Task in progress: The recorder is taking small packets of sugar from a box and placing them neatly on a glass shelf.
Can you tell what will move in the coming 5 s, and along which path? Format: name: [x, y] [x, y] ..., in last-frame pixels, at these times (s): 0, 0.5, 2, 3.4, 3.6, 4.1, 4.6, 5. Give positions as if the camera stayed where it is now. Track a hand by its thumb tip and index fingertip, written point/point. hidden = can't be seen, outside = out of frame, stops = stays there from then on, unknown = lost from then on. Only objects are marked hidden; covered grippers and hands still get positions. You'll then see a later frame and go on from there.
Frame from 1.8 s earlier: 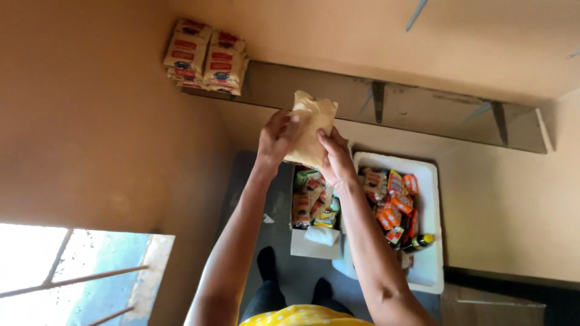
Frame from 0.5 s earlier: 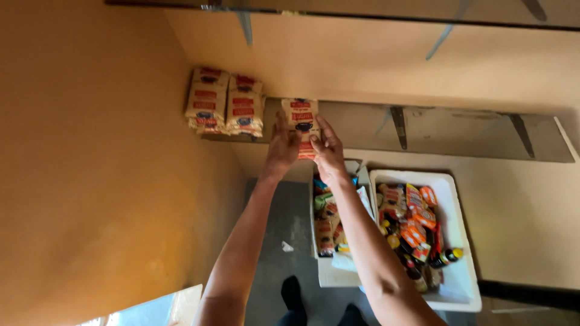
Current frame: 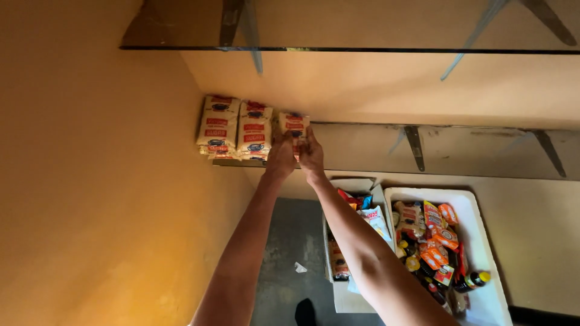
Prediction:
sugar packet with red print: [294, 134] [289, 135] hidden [279, 145] stops
sugar packet with red print: [339, 262] [339, 262] [339, 262] [401, 275] [404, 274] [386, 248] stops
left hand: [290, 152]/[290, 133] [293, 169]/[294, 146] [327, 276]/[320, 263] [398, 259]/[393, 251] [400, 255]/[397, 248] [367, 239]/[372, 233] [364, 241]/[373, 229] [363, 240]/[367, 223]
right hand: [301, 141]/[306, 124] [300, 145]/[297, 130] [333, 263]/[333, 259] [407, 248]/[404, 243] [415, 242]/[411, 238] [409, 256]/[393, 244] [413, 256]/[404, 241] [412, 255]/[404, 241]

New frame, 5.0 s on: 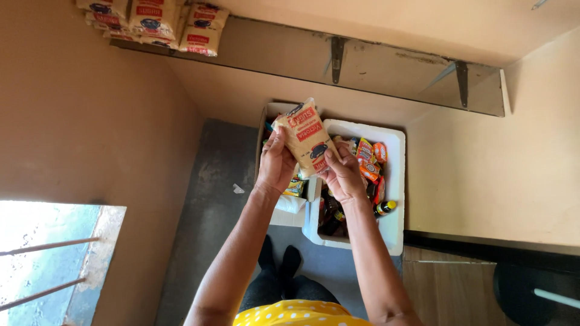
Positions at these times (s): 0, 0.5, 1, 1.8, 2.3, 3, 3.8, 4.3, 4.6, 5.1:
sugar packet with red print: [306, 139] [306, 140] [309, 139] [280, 116] [240, 53] [236, 49] [216, 36] stops
left hand: [278, 128]/[288, 115] [274, 123]/[293, 116] [280, 118]/[291, 105] [245, 90]/[258, 81] [217, 12]/[226, 12] [219, 8]/[225, 9] [207, 70]/[205, 43] [209, 80]/[196, 49] [210, 77]/[194, 55] [201, 62]/[192, 52]
right hand: [329, 152]/[326, 142] [324, 158]/[325, 135] [323, 158]/[323, 135] [302, 124]/[301, 106] [242, 59]/[239, 51] [236, 50]/[239, 40] [222, 46]/[223, 41] [230, 43]/[234, 41] [222, 44]/[224, 47] [223, 41]/[231, 30]

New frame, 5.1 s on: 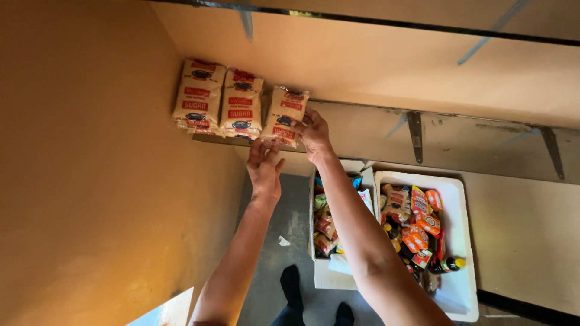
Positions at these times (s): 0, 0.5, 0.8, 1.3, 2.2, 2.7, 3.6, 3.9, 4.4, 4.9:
sugar packet with red print: [285, 117] [313, 136] [349, 162] [386, 213] [303, 221] [273, 220] [281, 226] [283, 233] [287, 245] [287, 245]
left hand: [275, 150]/[262, 136] [294, 144]/[294, 137] [338, 169]/[334, 152] [381, 218]/[375, 200] [301, 224]/[298, 213] [269, 223]/[265, 212] [275, 232]/[269, 224] [279, 223]/[271, 211] [324, 220]/[327, 222] [326, 234]/[325, 235]
right hand: [292, 123]/[297, 109] [324, 145]/[327, 118] [363, 167]/[362, 139] [401, 221]/[397, 188] [312, 223]/[313, 204] [280, 221]/[278, 208] [272, 221]/[276, 216] [280, 209]/[283, 200] [341, 230]/[341, 226] [328, 230]/[330, 226]

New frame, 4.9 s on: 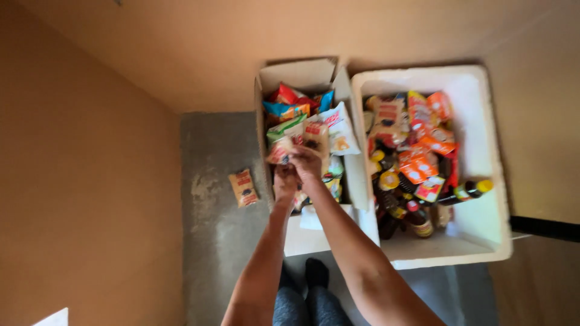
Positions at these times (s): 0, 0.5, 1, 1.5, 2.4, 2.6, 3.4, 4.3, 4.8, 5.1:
sugar packet with red print: [286, 150] [286, 155] [447, 314] hidden hidden hidden hidden hidden hidden hidden
left hand: [292, 162]/[290, 163] [286, 165]/[291, 158] [388, 215]/[393, 176] unknown
right hand: [290, 155]/[294, 148] [312, 162]/[309, 154] [415, 160]/[404, 116] outside/[520, 29] outside unknown

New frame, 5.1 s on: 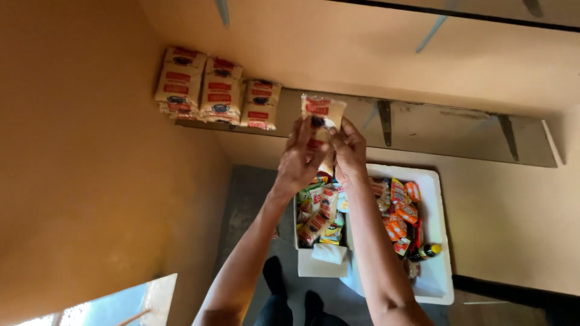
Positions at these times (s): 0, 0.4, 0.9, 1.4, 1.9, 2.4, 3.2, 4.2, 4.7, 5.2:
sugar packet with red print: [320, 129] [296, 122] [289, 112] [272, 91] [259, 90] [258, 97] [267, 133] stops
sugar packet with red print: [327, 205] [327, 205] [327, 205] hidden hidden hidden hidden [323, 204] [333, 216] [366, 243]
left hand: [326, 146]/[305, 114] [294, 132]/[301, 118] [293, 133]/[289, 108] [275, 137]/[280, 105] [269, 135]/[269, 111] [269, 135]/[265, 107] [329, 201]/[323, 179] [320, 230]/[313, 215] [322, 216]/[320, 210] [360, 237]/[352, 225]
right hand: [330, 130]/[330, 115] [321, 108]/[318, 108] [305, 100]/[317, 94] [287, 96]/[286, 90] [271, 93]/[272, 78] [271, 98]/[269, 85] [347, 179]/[341, 173] [321, 211]/[324, 212] [336, 221]/[338, 223] [362, 216]/[356, 209]

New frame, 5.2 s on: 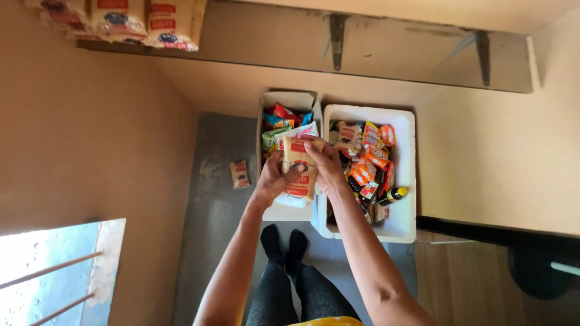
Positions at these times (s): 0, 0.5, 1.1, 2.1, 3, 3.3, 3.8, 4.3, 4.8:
sugar packet with red print: [300, 168] [298, 162] [289, 139] [304, 150] [301, 142] [303, 147] [298, 145] [287, 127] [204, 35]
left hand: [303, 167]/[299, 157] [295, 142]/[288, 140] [290, 136]/[285, 129] [297, 138]/[299, 130] [298, 127]/[299, 120] [298, 134]/[300, 125] [288, 127]/[291, 124] [284, 136]/[277, 113] [191, 56]/[174, 8]
right hand: [307, 145]/[303, 139] [312, 132]/[304, 128] [308, 145]/[302, 138] [313, 133]/[312, 135] [321, 129]/[308, 125] [316, 130]/[312, 127] [319, 121]/[311, 123] [300, 124]/[291, 115] [219, 59]/[219, 14]

